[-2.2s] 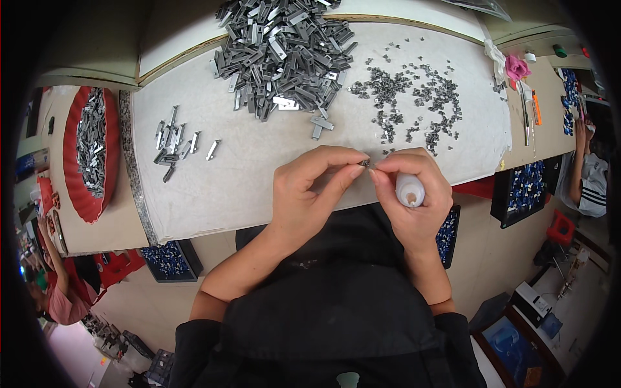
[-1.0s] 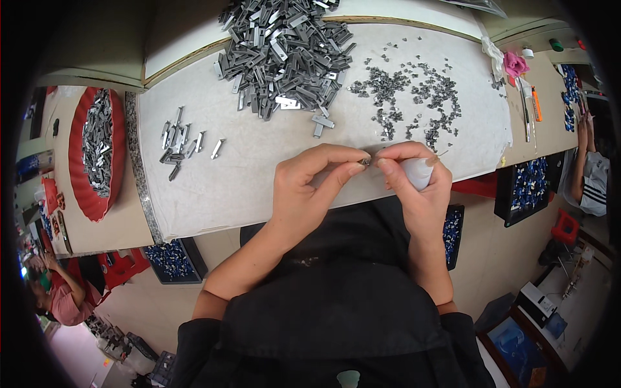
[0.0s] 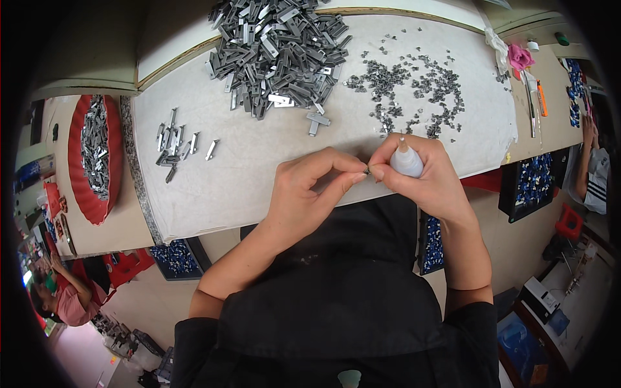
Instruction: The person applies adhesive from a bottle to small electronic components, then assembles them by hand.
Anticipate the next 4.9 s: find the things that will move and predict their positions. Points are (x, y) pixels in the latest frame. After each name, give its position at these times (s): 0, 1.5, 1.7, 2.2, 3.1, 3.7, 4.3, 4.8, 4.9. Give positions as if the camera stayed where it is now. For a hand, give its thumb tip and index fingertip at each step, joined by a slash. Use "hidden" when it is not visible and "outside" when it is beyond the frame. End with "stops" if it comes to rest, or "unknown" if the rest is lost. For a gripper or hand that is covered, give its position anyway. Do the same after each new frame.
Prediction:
translucent glue bottle: (407, 160) (417, 164) (410, 164) (405, 169) (444, 192) (440, 182) (461, 200) (437, 217) (435, 217)
flat silver metal casing: (366, 172) (350, 154) (360, 160) (359, 170) (202, 150) stops
flat silver metal casing: (319, 119) (319, 119) (319, 119) (319, 119) (323, 126) (325, 131) (360, 161) stops
tiny dark metal insert: (370, 172) hidden (365, 160) (369, 166) hidden hidden hidden hidden hidden
left hand: (350, 176)/(356, 167) (346, 164)/(346, 136) (356, 168)/(356, 146) (357, 173)/(363, 159) (309, 125)/(318, 116) (316, 140)/(330, 114) (354, 170)/(359, 154) unknown
right hand: (377, 168)/(379, 169) (377, 162)/(377, 156) (374, 161)/(376, 157) (374, 168)/(377, 164) (417, 187)/(426, 166) (427, 192)/(433, 162) (447, 214)/(472, 186) (403, 231)/(447, 206) (401, 231)/(445, 207)

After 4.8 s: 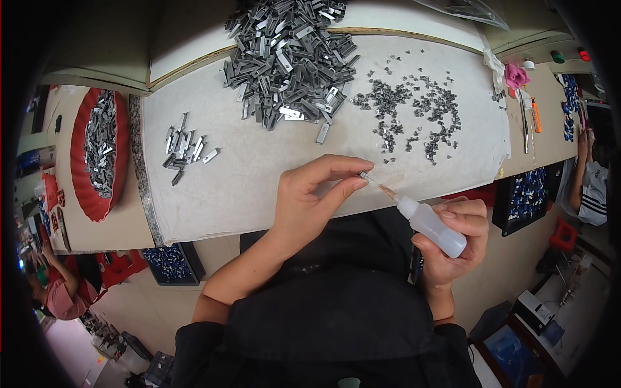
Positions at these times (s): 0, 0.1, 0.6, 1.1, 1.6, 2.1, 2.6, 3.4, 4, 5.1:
translucent glue bottle: (433, 227) (431, 227) (428, 225) (468, 201) (477, 144) (463, 131) (455, 130) (446, 109) (452, 112) (450, 158)
right hand: (401, 240)/(442, 217) (400, 240)/(441, 218) (395, 244)/(437, 215) (445, 206)/(479, 192) (457, 139)/(461, 132) (451, 132)/(452, 125) (446, 135)/(449, 120) (439, 120)/(443, 112) (440, 121)/(444, 114) (420, 155)/(424, 147)

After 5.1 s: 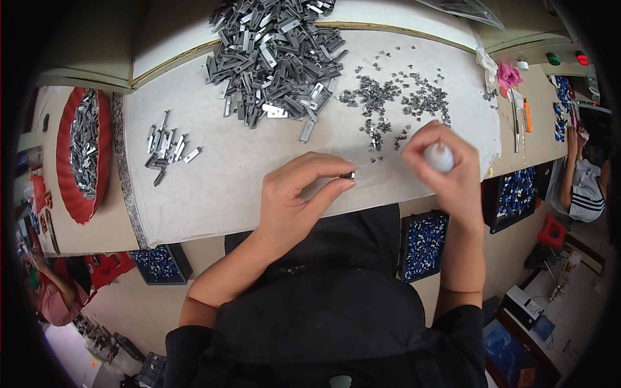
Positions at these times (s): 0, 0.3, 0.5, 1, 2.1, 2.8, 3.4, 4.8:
translucent glue bottle: (440, 157) (403, 181) (401, 181) (402, 180) (393, 172) (386, 196) (377, 201) (387, 177)
tiny dark metal insert: hidden (361, 177) (360, 177) (360, 179) (354, 176) (353, 170) (355, 174) (343, 169)
left hand: (347, 182)/(348, 168) (351, 185)/(351, 169) (351, 186)/(353, 169) (350, 186)/(352, 171) (337, 178)/(345, 166) (343, 175)/(346, 163) (340, 180)/(347, 166) (327, 175)/(333, 160)
right hand: (408, 154)/(413, 146) (368, 182)/(374, 173) (368, 182)/(373, 173) (368, 182)/(372, 173) (358, 175)/(358, 176) (360, 178)/(367, 170) (360, 185)/(366, 174) (347, 171)/(348, 169)

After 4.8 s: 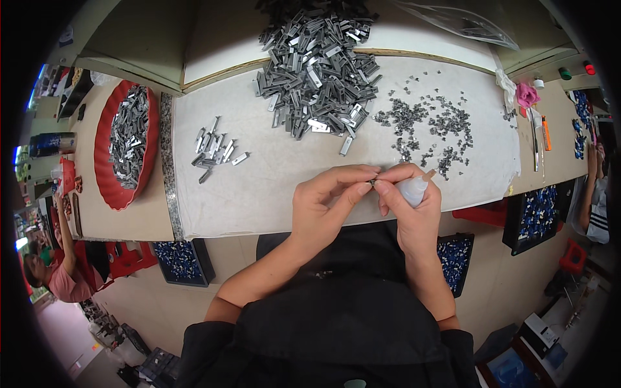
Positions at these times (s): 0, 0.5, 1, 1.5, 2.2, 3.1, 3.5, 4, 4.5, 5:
translucent glue bottle: (413, 189) (437, 196) hidden hidden (428, 202) (455, 230) (437, 234) (433, 233) (476, 170) (446, 110)
flat silver metal casing: (372, 181) (361, 178) (235, 149) (229, 136) stops
flat silver metal casing: (346, 145) (346, 145) (346, 145) (345, 144) (382, 209) (376, 184) (378, 184) (378, 183) (372, 180) (379, 182)
left hand: (361, 185)/(367, 172) (352, 181)/(355, 172) (243, 148)/(237, 139) (341, 154)/(336, 143) (381, 219)/(384, 199) (366, 190)/(375, 177) (366, 190)/(374, 177) (367, 190)/(375, 177) (362, 186)/(370, 173) (369, 188)/(376, 176)
right hand: (379, 183)/(380, 181) (405, 193)/(409, 178) unknown

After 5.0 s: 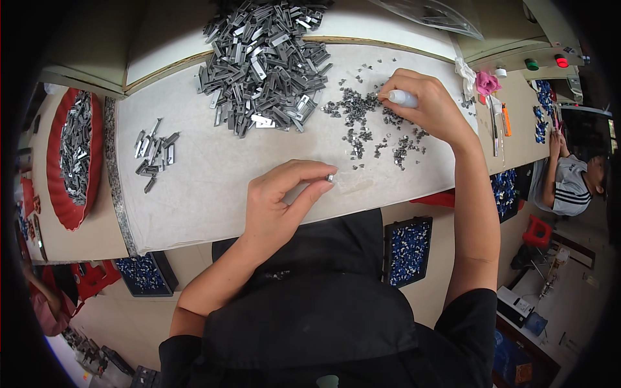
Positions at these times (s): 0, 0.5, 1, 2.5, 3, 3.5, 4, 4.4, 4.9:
translucent glue bottle: (402, 98) (398, 96) (397, 96) (380, 175) (371, 174) (376, 177) (369, 176) (365, 176) (369, 171)
tiny dark metal insert: hidden hidden hidden (338, 177) (335, 177) (331, 171) (329, 177) (327, 177) (328, 168)
left hand: (321, 185)/(327, 171) (320, 185)/(326, 171) (321, 184)/(327, 170) (326, 185)/(329, 170) (326, 183)/(327, 173) (316, 178)/(324, 163) (317, 180)/(323, 170) (316, 181)/(322, 171) (313, 177)/(318, 161)
right hand: (390, 103)/(389, 94) (386, 103)/(386, 92) (386, 102)/(387, 92) (348, 181)/(351, 173) (348, 183)/(347, 169) (340, 184)/(342, 172) (333, 177)/(336, 175) (330, 178)/(334, 178) (334, 172)/(335, 171)

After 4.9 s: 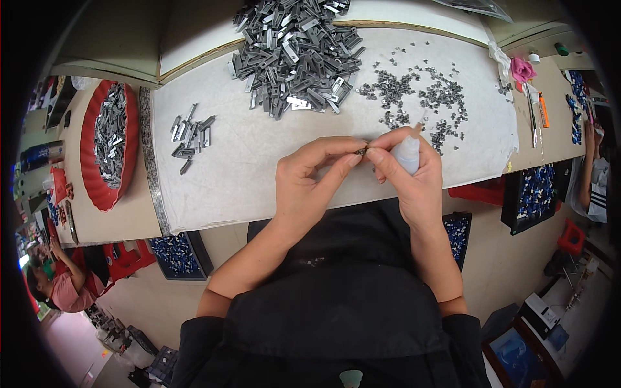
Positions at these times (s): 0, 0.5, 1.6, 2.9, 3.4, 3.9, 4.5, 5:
translucent glue bottle: (407, 154) (405, 162) (433, 175) (449, 203) (424, 205) (420, 206) (475, 193) (470, 127)
flat silver metal casing: (359, 152) (364, 153) hidden (205, 146) stops
left hand: (350, 159)/(355, 143) (355, 161)/(358, 146) (307, 103)/(311, 96) (352, 155)/(357, 138) (351, 161)/(358, 144) (354, 160)/(359, 145) (347, 159)/(350, 143) (350, 160)/(353, 144)
right hand: (371, 154)/(372, 153) (374, 156)/(378, 150) (413, 166)/(419, 161) (422, 212)/(460, 192) (392, 217)/(436, 194) (388, 217)/(431, 196) (450, 201)/(487, 186) (449, 123)/(457, 116)

